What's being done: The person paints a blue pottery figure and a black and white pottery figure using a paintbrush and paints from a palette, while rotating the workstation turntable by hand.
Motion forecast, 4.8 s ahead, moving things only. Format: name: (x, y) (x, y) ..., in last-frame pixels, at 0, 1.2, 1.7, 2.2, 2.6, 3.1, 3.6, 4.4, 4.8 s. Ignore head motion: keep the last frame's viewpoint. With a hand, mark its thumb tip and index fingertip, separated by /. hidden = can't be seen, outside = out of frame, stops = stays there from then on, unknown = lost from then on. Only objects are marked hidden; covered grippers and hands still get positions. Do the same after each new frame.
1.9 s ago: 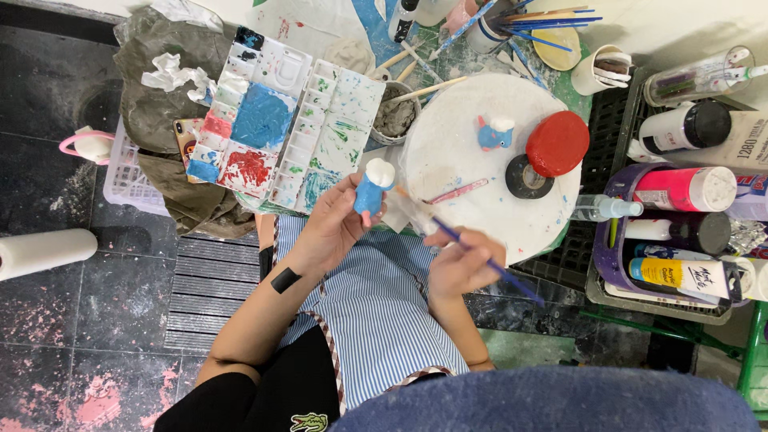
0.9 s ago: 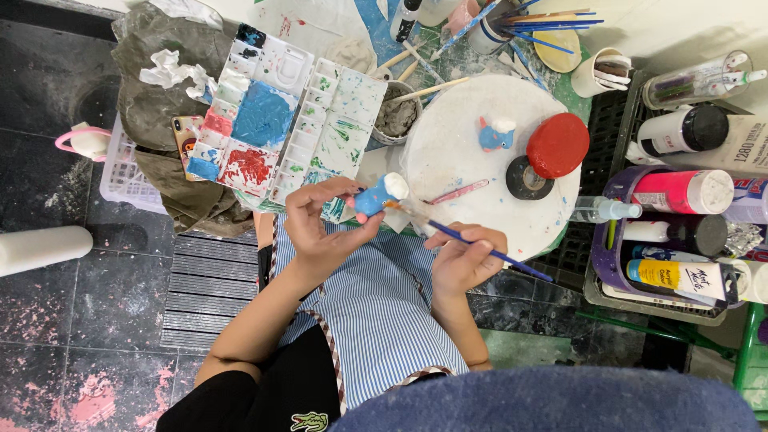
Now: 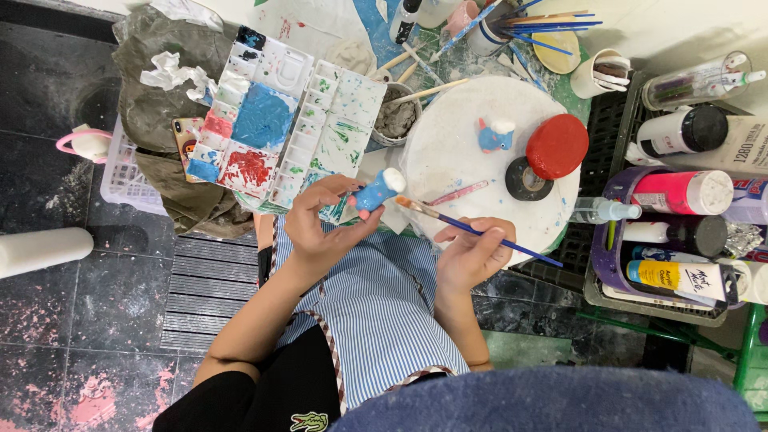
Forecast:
blue pottery figure with white hat: (378, 191) (370, 188) (373, 188) (367, 192) (364, 193) (364, 200) (366, 202) (363, 175) (374, 183)
blue-handled flat paintbrush: (478, 232) (458, 251) (467, 260) (462, 253) (461, 269) (487, 256) (489, 259) (516, 234) (469, 239)
left hand: (381, 208)/(336, 192) (374, 203)/(331, 192) (369, 200)/(339, 207) (360, 210)/(339, 227) (355, 217)/(346, 231) (354, 230)/(343, 242) (353, 235)/(345, 244) (346, 186)/(341, 165) (352, 191)/(356, 171)
right hand: (503, 230)/(481, 226) (466, 262)/(461, 243) (474, 267)/(462, 248) (463, 257)/(453, 238) (449, 264)/(441, 247) (487, 261)/(474, 239) (485, 260)/(471, 240) (523, 230)/(516, 227) (467, 237)/(466, 230)

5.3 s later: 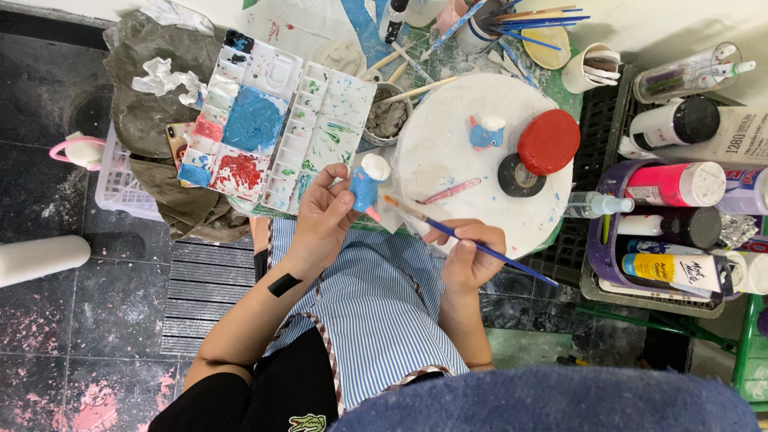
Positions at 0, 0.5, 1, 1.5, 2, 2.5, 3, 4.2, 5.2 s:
blue pottery figure with white hat: (368, 184) (374, 194) (374, 192) (372, 196) (362, 192) (224, 170) (215, 179) (301, 184) (315, 186)
blue-handled flat paintbrush: (469, 241) (480, 221) (467, 235) (469, 206) (477, 206) (373, 195) (347, 180) (402, 240) (422, 239)
left hand: (348, 191)/(348, 173) (354, 199)/(354, 177) (357, 202)/(348, 176) (348, 199)/(356, 181) (338, 192)/(351, 181) (215, 188)/(197, 176) (210, 197)/(188, 182) (305, 213)/(268, 188) (319, 212)/(280, 187)
right hand: (469, 242)/(465, 230) (484, 216)/(472, 214) (456, 234)/(450, 230) (477, 204)/(464, 201) (493, 200)/(476, 202) (361, 190)/(357, 179) (330, 175)/(325, 170) (390, 230)/(384, 224) (402, 227)/(397, 222)

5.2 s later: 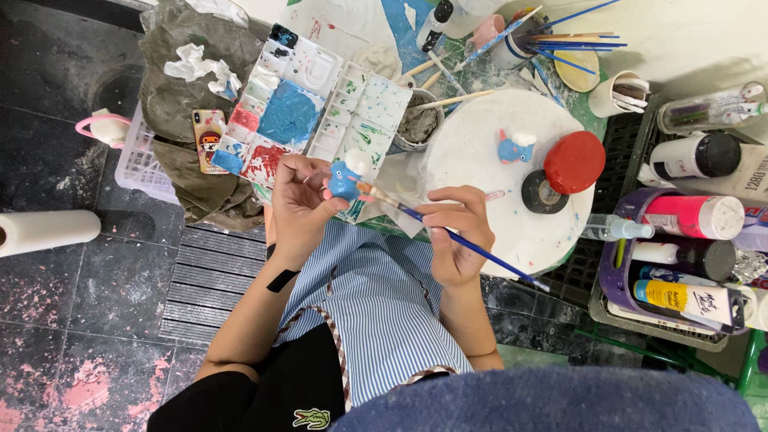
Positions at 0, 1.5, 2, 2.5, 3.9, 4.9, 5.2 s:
blue pottery figure with white hat: (346, 176) (357, 165) (363, 173) (365, 172) (399, 175) (479, 148) (468, 158)
blue-handled flat paintbrush: (451, 235) (449, 213) (454, 219) (422, 250) (526, 251) (574, 274) (555, 262)
left hand: (347, 203)/(312, 175) (331, 174)/(363, 182) (336, 182)/(372, 185) (337, 179)/(376, 182) (394, 196)/(385, 170) (474, 167)/(453, 126) (467, 176)/(448, 128)
right hand: (432, 222)/(427, 217) (449, 204)/(439, 203) (457, 211)/(444, 210) (418, 250)/(422, 243) (543, 254)/(527, 243) (585, 270)/(567, 264) (559, 253)/(548, 249)

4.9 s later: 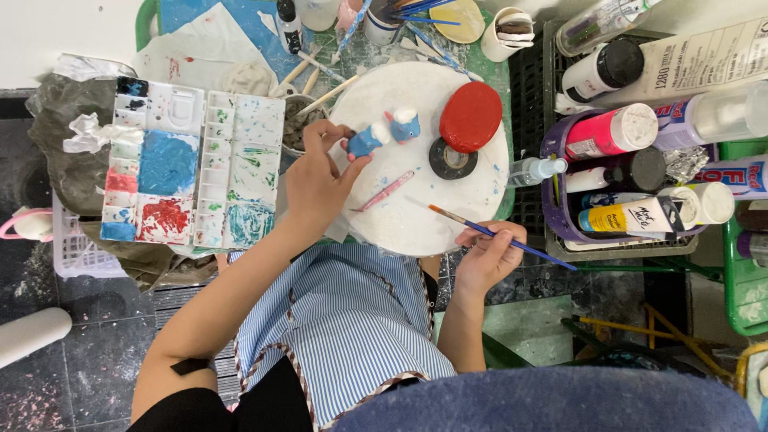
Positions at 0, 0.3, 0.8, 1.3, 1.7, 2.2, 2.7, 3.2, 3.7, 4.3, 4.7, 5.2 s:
blue pottery figure with white hat: (367, 140) (360, 153) (464, 118) stops
blue-handled flat paintbrush: (500, 238) (481, 230) (481, 230) (479, 227) (471, 233) (452, 217) (454, 195) (494, 212) (460, 243) (509, 218) (493, 226) (493, 219)
red oval pottery dish with black and white figure: (470, 116) (470, 116) (470, 116) (470, 116) (470, 116) (470, 116) (470, 116) (470, 116) (470, 116) (483, 189) (463, 207) (455, 210)
left hand: (367, 161)/(328, 128) (363, 173)/(323, 132) (385, 174)/(356, 115) (285, 271)/(277, 260) (329, 228)/(298, 200) (316, 238)/(319, 224) (326, 252)/(320, 229) (349, 236)/(350, 227) (370, 259)/(376, 248) (356, 226)/(348, 197) (365, 237)/(362, 211) (359, 228)/(351, 193)
right hand: (508, 230)/(493, 229) (481, 221)/(472, 219) (481, 220)/(471, 220) (482, 219)/(470, 219) (474, 225)/(462, 226) (436, 204)/(435, 201) (437, 181)/(436, 179) (489, 200)/(481, 199) (460, 238)/(448, 243) (480, 219)/(493, 222) (454, 234)/(479, 231) (430, 238)/(479, 217)

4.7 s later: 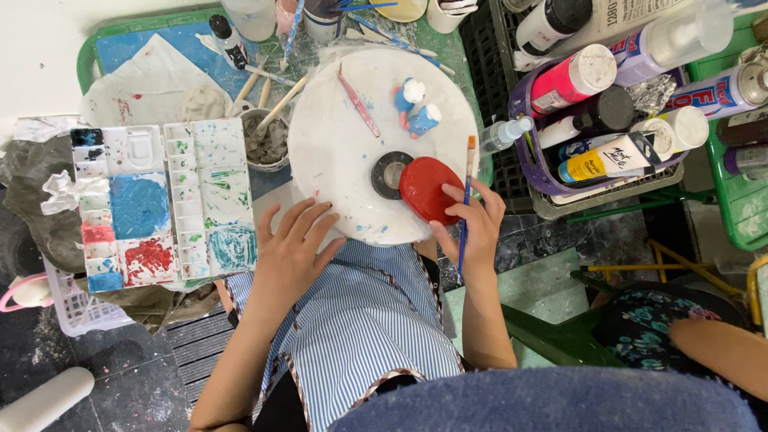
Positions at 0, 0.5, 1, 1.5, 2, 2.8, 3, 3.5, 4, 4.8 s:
blue-handled flat paintbrush: (466, 204) (463, 196) (462, 197) (473, 203) (430, 202) (414, 187) (438, 193) (471, 192) (462, 211) (247, 252)
red oval pottery dish with black and white figure: (432, 191) (424, 196) (425, 196) (437, 205) (392, 209) (312, 196) (316, 192) (360, 183) (350, 188) (350, 188)
black tape roll: (391, 175) (391, 175) (391, 175) (391, 175) (391, 175) (389, 184) (410, 192) (444, 182) (438, 181) (448, 187)
left hand: (341, 241)/(331, 216) (333, 233)/(317, 201) (337, 235)/(317, 199) (373, 242)/(351, 195) (421, 245)/(363, 202) (319, 240)/(301, 153) (325, 237)/(312, 148) (357, 227)/(369, 130) (307, 216)/(278, 137) (121, 274)/(87, 259)
right hand: (430, 220)/(452, 212) (406, 229)/(448, 198) (406, 221)/(448, 196) (445, 225)/(461, 204) (423, 227)/(415, 208) (375, 202)/(404, 190) (396, 212)/(427, 201) (426, 197)/(459, 194) (442, 228)/(451, 201) (242, 246)/(238, 244)

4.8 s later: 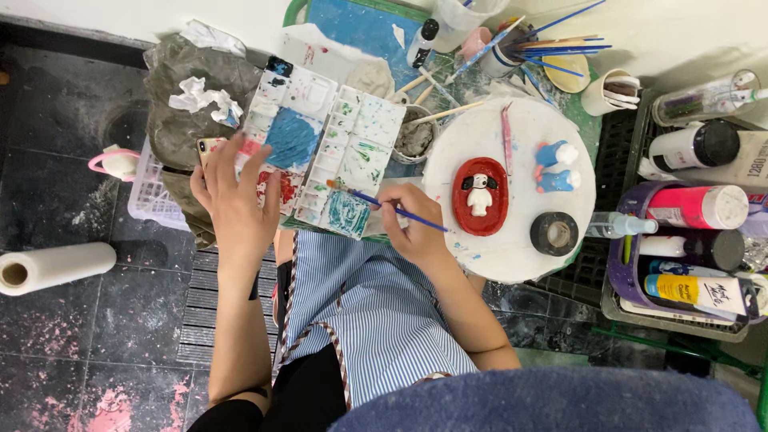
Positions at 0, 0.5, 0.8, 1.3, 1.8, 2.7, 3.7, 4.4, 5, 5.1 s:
blue-handled flat paintbrush: (386, 206) (379, 198) (384, 196) (381, 183) (412, 187) (551, 210) (498, 220) (487, 201) (419, 188) (404, 190)
small bottle with black cap: (422, 43) (422, 43) (422, 43) (422, 43) (422, 43) (433, 40) (471, 215) (449, 205) (388, 192) (378, 189)
left hand: (276, 175)/(264, 150) (280, 180)/(249, 144) (279, 180)/(249, 145) (280, 179)/(251, 145) (300, 167)/(279, 134) (438, 41)/(439, 12) (477, 206)/(464, 196) (444, 205)/(426, 188) (369, 175)/(357, 186) (354, 177)/(347, 189)
right hand: (385, 199)/(383, 196) (378, 196)/(375, 191) (384, 192)/(381, 189) (379, 182)/(378, 179) (412, 187)/(406, 180) (558, 228)/(550, 211) (464, 231)/(494, 244) (447, 208)/(481, 228) (400, 205)/(417, 213) (387, 203)/(406, 211)

